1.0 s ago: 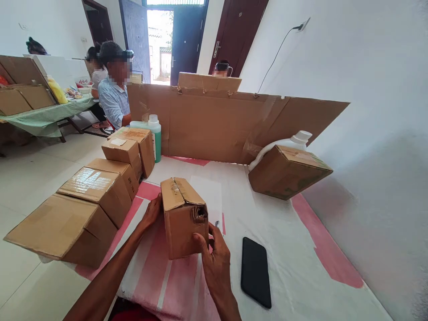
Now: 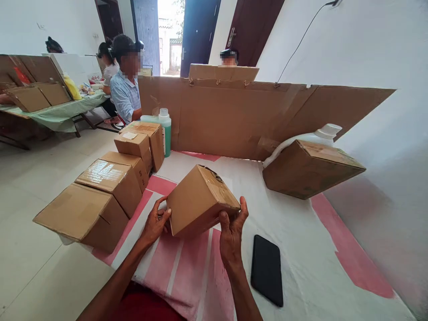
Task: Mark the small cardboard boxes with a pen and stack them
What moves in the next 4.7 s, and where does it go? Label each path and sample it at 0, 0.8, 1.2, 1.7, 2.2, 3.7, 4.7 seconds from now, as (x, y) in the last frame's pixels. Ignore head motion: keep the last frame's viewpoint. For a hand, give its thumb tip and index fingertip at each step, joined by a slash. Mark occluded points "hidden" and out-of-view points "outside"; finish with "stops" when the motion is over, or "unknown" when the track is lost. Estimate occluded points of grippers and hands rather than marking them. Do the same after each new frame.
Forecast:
small plain cardboard box with torn corner: (202, 202) (186, 207) (197, 223) (197, 228) (198, 231) stops
pen with black grip: (232, 233) (232, 233) (232, 233) (232, 233) (230, 229) (260, 210) (295, 198)
right hand: (223, 212)/(240, 199) (199, 228)/(203, 208) (221, 257)/(218, 225) (226, 269)/(221, 233) (226, 241)/(229, 249) (230, 204)/(227, 206) (259, 204)/(254, 210)

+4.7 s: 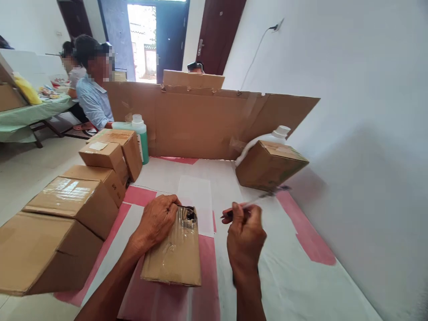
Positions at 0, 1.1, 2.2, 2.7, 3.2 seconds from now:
small plain cardboard box with torn corner: (175, 248) (172, 247) (155, 271) (162, 274) (159, 273)
pen with black grip: (257, 202) (228, 219) stops
black smartphone: hidden (241, 257) hidden (203, 282) (200, 285)
left hand: (173, 205)/(181, 212) (178, 219)/(171, 208) (176, 245)/(169, 220) (178, 243)/(172, 223) (177, 246)/(171, 224)
right hand: (231, 206)/(227, 212) (236, 260)/(239, 268) unknown

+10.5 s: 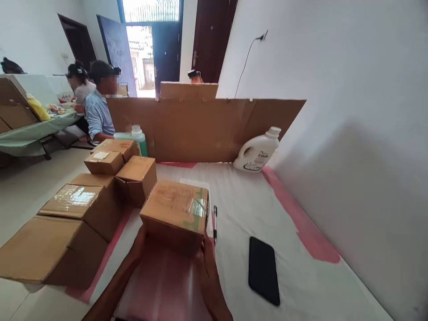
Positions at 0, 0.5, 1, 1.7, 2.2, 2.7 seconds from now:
cardboard box with green print: (175, 217) (190, 216) (172, 218) (177, 243) (183, 246) (181, 240)
left hand: (147, 221)/(157, 216) (158, 249)/(159, 224) (157, 255)/(155, 230) (136, 260)/(146, 226) (156, 260)/(151, 222) (142, 220)/(151, 203)

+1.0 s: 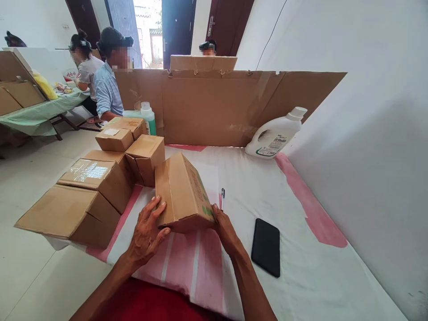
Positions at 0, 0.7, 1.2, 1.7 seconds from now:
cardboard box with green print: (183, 194) (189, 215) (194, 218) (193, 213)
left hand: (168, 225)/(167, 203) (151, 226)/(158, 199) (168, 228)/(163, 196) (154, 192)/(163, 178)
right hand: (214, 204)/(199, 205) (233, 219)/(218, 193) (221, 222)/(206, 208) (190, 251)/(217, 228)

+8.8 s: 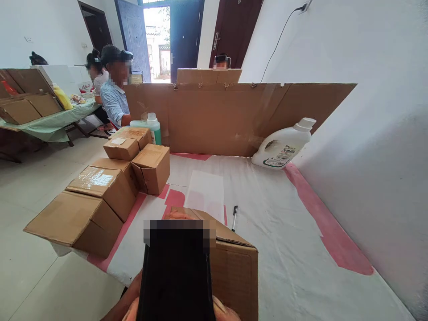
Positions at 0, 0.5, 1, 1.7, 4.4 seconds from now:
cardboard box with green print: hidden hidden (192, 269) (180, 243) (205, 219)
black smartphone: hidden hidden (309, 313) (282, 264) (289, 269)

